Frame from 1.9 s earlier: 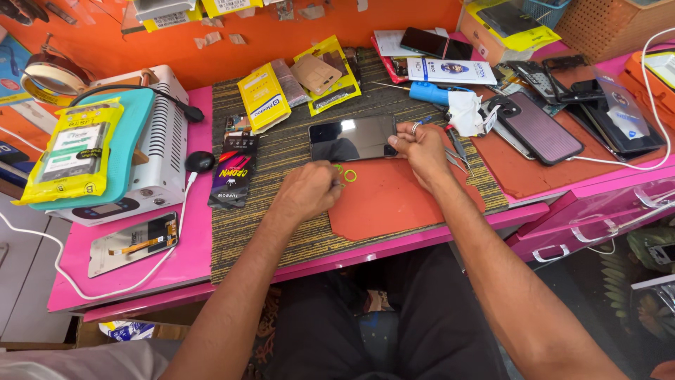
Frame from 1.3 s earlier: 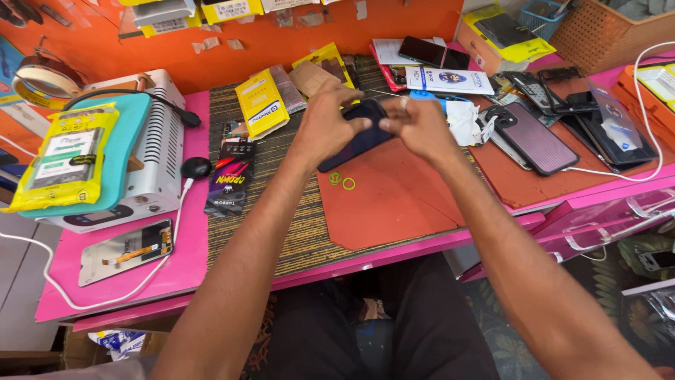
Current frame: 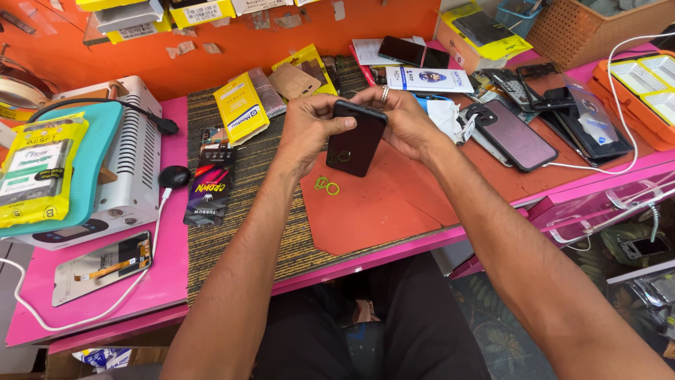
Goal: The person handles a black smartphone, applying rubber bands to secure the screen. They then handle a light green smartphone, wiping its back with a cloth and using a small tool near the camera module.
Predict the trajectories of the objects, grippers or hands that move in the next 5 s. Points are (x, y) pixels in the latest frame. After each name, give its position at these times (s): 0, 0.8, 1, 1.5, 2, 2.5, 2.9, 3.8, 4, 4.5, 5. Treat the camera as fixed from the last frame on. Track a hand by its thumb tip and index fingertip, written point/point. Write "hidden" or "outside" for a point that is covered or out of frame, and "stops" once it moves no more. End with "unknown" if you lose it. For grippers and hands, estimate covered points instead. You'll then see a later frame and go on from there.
black smartphone: (355, 138) (351, 138) (357, 133) (347, 130) (340, 125) (345, 156) (322, 136) (331, 143) (349, 152) (350, 156) (343, 152)
green rubber band: hidden (384, 76) (363, 107) (352, 114) (347, 116) (331, 153) (311, 139) (321, 147) (338, 155) (337, 157) (331, 155)
red rubber band: hidden hidden hidden (381, 194) (381, 194) (381, 194) (381, 195) (397, 104) hidden hidden hidden
left hand: (353, 123)/(353, 109) (346, 123)/(348, 106) (338, 111)/(337, 99) (329, 100)/(327, 98) (307, 103)/(298, 101) (349, 145)/(348, 130) (327, 128)/(324, 109) (333, 130)/(331, 117) (350, 136)/(351, 120) (353, 138)/(352, 124) (345, 134)/(347, 117)
right hand: (365, 116)/(359, 104) (382, 93)/(375, 59) (360, 124)/(354, 92) (372, 140)/(364, 143) (368, 145)/(382, 111) (377, 123)/(378, 114) (395, 189)/(394, 191) (404, 99)/(403, 98) (375, 121)/(372, 116) (373, 125)/(374, 123) (389, 109)/(386, 101)

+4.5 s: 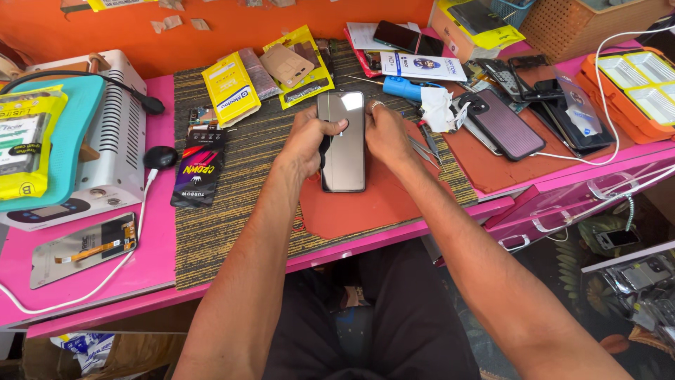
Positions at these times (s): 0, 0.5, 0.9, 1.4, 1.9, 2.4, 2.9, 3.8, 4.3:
black smartphone: (342, 141) (336, 136) (336, 128) (326, 122) (323, 119) (338, 164) (274, 127) (318, 139) (328, 141)
green rubber band: (329, 142) (323, 140) (324, 132) (319, 127) (316, 126) (327, 162) (261, 129) (304, 143) (313, 142)
red rubber band: hidden hidden (348, 89) (332, 112) (331, 108) (349, 166) (282, 123) (324, 136) (328, 137)
left hand: (346, 123)/(345, 109) (338, 118)/(341, 101) (342, 118)/(341, 95) (321, 101)/(315, 90) (312, 100)/(307, 92) (337, 147)/(332, 141) (272, 112)/(273, 101) (319, 123)/(324, 114) (326, 123)/(333, 110)
right hand: (366, 110)/(367, 109) (385, 94)/(382, 85) (351, 105)/(350, 79) (355, 127)/(346, 126) (345, 139)/(359, 106) (347, 111)/(355, 100) (320, 181)/(315, 177) (339, 125)/(331, 128) (358, 107)/(351, 83)

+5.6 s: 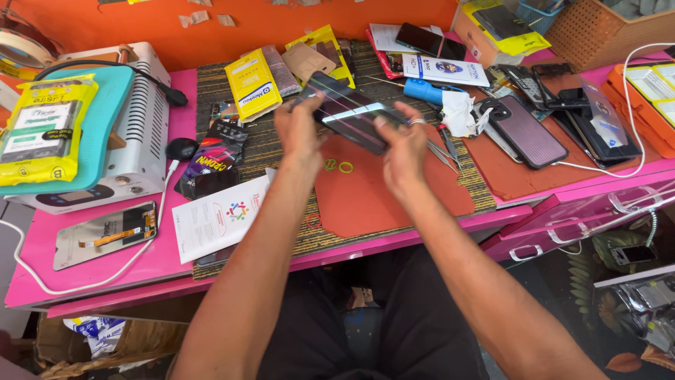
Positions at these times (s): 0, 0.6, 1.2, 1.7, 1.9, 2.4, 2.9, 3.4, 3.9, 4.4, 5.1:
black smartphone: (350, 113) (305, 142) (317, 154) (338, 152) (346, 162) (343, 158) (326, 136) (352, 123) (347, 151) (325, 133) (334, 143)
red rubber band: (348, 111) (310, 144) (321, 156) (342, 154) (350, 163) (342, 154) (334, 144) hidden hidden hidden hidden
green rubber band: (330, 164) (330, 164) (341, 166) (356, 149) (362, 142) (381, 120) (372, 118) (379, 116) (376, 126) (321, 97) (324, 109)
yellow rubber band: (346, 167) (346, 167) (346, 167) (346, 167) (346, 167) (346, 167) (346, 167) (346, 167) hidden hidden (359, 134)
left hand: (318, 97)/(305, 101) (315, 119)/(310, 112) (322, 127)/(319, 126) (341, 124)/(346, 121) (351, 133)/(360, 130) (361, 146)/(365, 134) (331, 112)/(331, 107) (357, 129)/(361, 109) (364, 135)/(362, 121) (318, 104)/(316, 93) (316, 117)/(318, 109)
right hand: (380, 119)/(392, 105) (347, 149)/(347, 142) (358, 164)/(352, 163) (364, 139)/(360, 133) (380, 128)/(367, 126) (393, 117)/(377, 98) (416, 136)/(418, 134) (391, 110)/(373, 102) (395, 112)/(383, 109) (377, 138)/(369, 128) (361, 129)/(359, 130)

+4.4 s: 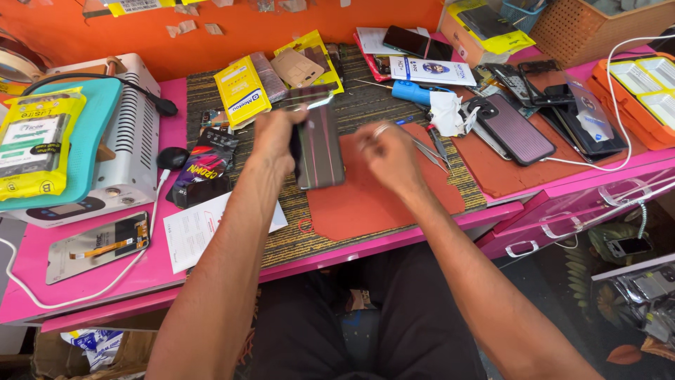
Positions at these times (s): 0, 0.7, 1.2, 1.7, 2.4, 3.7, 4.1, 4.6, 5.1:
black smartphone: (315, 138) (324, 147) (338, 154) (337, 160) (319, 117) (349, 117) (344, 142) (345, 151) (335, 163)
green rubber band: (310, 102) (314, 114) (331, 115) (336, 119) (284, 95) hidden hidden hidden hidden
yellow rubber band: hidden (349, 138) hidden hidden (369, 130) (375, 120) (366, 146) (363, 151) (363, 144)
left hand: (308, 109)/(305, 99) (306, 122)/(308, 115) (327, 125)/(332, 119) (332, 129)/(335, 119) (295, 105)/(291, 94) (348, 119)/(342, 99) (344, 148)/(352, 129) (339, 151)/(355, 132) (348, 151)/(341, 132)
right hand: (367, 142)/(359, 132) (352, 133)/(350, 134) (355, 131)/(350, 116) (367, 135)/(360, 130) (368, 134)/(365, 112) (411, 106)/(388, 94) (371, 134)/(362, 121) (367, 139)/(359, 126) (378, 130)/(368, 127)

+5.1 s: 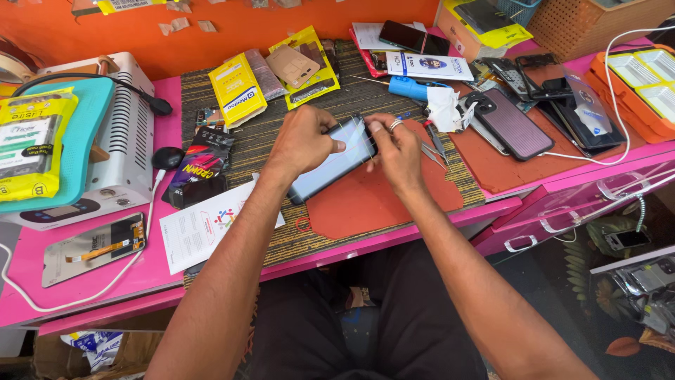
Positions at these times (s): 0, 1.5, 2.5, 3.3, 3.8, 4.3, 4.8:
black smartphone: (331, 159) (337, 158) (328, 142) (360, 153) (366, 151) (366, 151) (385, 110)
green rubber band: hidden hidden hidden (319, 167) (348, 169) (394, 141) (414, 151)
left hand: (344, 147)/(337, 128) (333, 131)/(332, 127) (311, 125)/(312, 126) (314, 169)/(313, 167) (344, 171)/(342, 171) (374, 150)/(372, 137) (384, 141)/(375, 97)
right hand: (374, 124)/(365, 122) (373, 130)/(371, 115) (360, 155)/(357, 134) (391, 154)/(389, 137) (353, 171)/(350, 170) (396, 149)/(390, 123) (396, 166)/(419, 131)

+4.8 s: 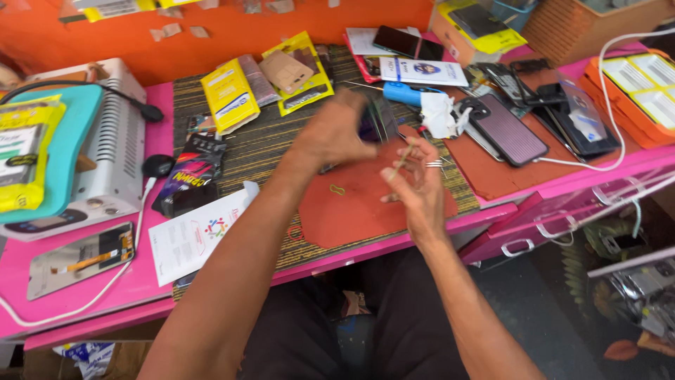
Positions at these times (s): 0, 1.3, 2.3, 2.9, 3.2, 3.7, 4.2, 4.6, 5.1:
black smartphone: (371, 121) (369, 179) (375, 183) (356, 189) (345, 177) (339, 169) (325, 126) (321, 138) (315, 139)
green rubber band: (404, 158) (389, 150) (390, 180) (368, 167) (354, 158) (337, 151) hidden hidden hidden
left hand: (374, 148)/(365, 104) (361, 132)/(392, 183) (384, 167)/(355, 203) (344, 143)/(386, 183) (323, 135)/(377, 165) (303, 131)/(352, 142) (298, 122)/(330, 112) (286, 125)/(307, 122) (296, 128)/(304, 134)
right hand: (386, 173)/(409, 138) (387, 170)/(397, 128) (400, 162)/(371, 157) (411, 137)/(398, 131) (418, 153)/(413, 143) (350, 201)/(367, 171) (336, 159)/(359, 127) (339, 168)/(362, 118) (332, 169)/(358, 121)

